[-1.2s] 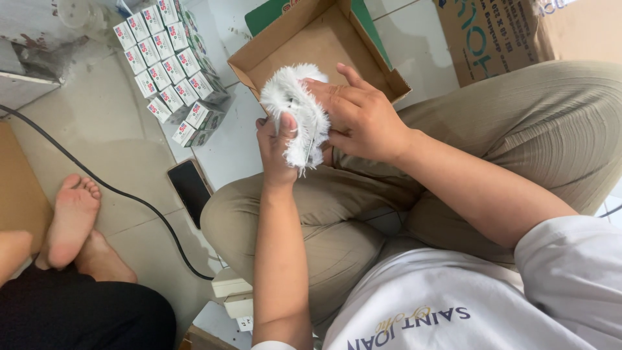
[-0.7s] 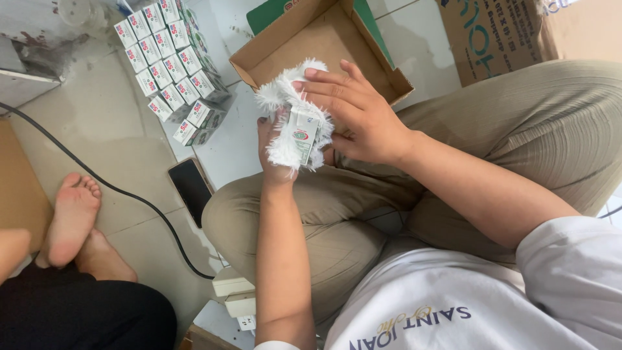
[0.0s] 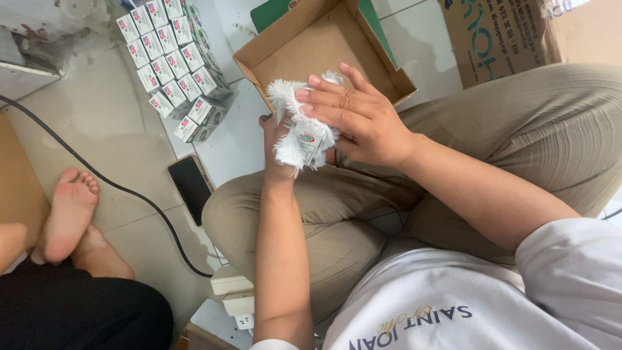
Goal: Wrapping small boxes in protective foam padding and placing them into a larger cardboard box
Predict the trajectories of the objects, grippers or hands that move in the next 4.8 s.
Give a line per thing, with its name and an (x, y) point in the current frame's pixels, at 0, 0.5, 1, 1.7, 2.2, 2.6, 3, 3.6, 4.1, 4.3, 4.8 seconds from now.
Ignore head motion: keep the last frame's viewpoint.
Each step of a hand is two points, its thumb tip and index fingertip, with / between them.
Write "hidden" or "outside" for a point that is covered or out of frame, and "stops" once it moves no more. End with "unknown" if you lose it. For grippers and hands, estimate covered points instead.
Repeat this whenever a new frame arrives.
white fluffy cloth: (296, 119) (297, 123) (298, 123) (279, 110) (288, 108) (295, 107) (298, 110) (301, 118) (297, 122) (295, 121) (287, 114)
small green and white carton: (309, 141) (315, 131) (321, 133) (301, 130) (310, 119) (314, 102) (320, 106) (310, 120) (323, 130) (322, 127) (312, 119)
left hand: (290, 114)/(304, 105) (295, 116)/(307, 113) (299, 118)/(311, 121) (246, 124)/(258, 101) (255, 117)/(278, 87) (271, 128)/(280, 105) (314, 135)/(299, 98) (319, 151)/(300, 100) (318, 165)/(296, 103) (317, 162)/(298, 101) (315, 149)/(290, 94)
right hand: (331, 127)/(307, 113) (329, 124)/(315, 101) (335, 126)/(325, 102) (337, 134)/(322, 110) (341, 120)/(331, 99) (344, 113)/(345, 73) (349, 116)/(335, 88) (334, 122)/(337, 116) (341, 128)/(338, 106) (340, 121)/(336, 101) (348, 119)/(344, 87)

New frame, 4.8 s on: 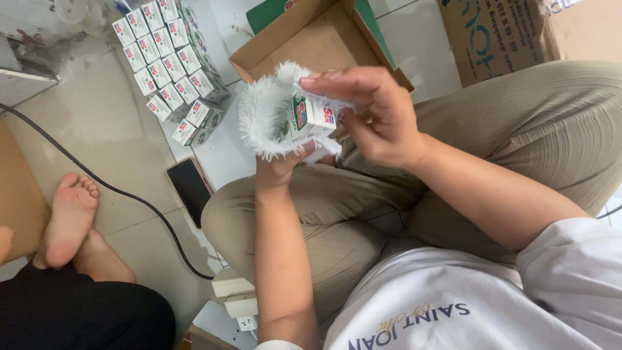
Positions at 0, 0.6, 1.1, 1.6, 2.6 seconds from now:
white fluffy cloth: (282, 113) (283, 107) (280, 111) (279, 113) (309, 107)
small green and white carton: (308, 117) (290, 110) (291, 111) (296, 108) (282, 102)
left hand: (311, 147)/(285, 92) (306, 133)/(272, 82) (304, 137)/(273, 90) (302, 138)/(274, 92) (281, 134)/(275, 100)
right hand: (343, 117)/(339, 84) (339, 119)/(335, 80) (336, 125)/(317, 100) (334, 122)/(320, 84) (341, 67)/(322, 54)

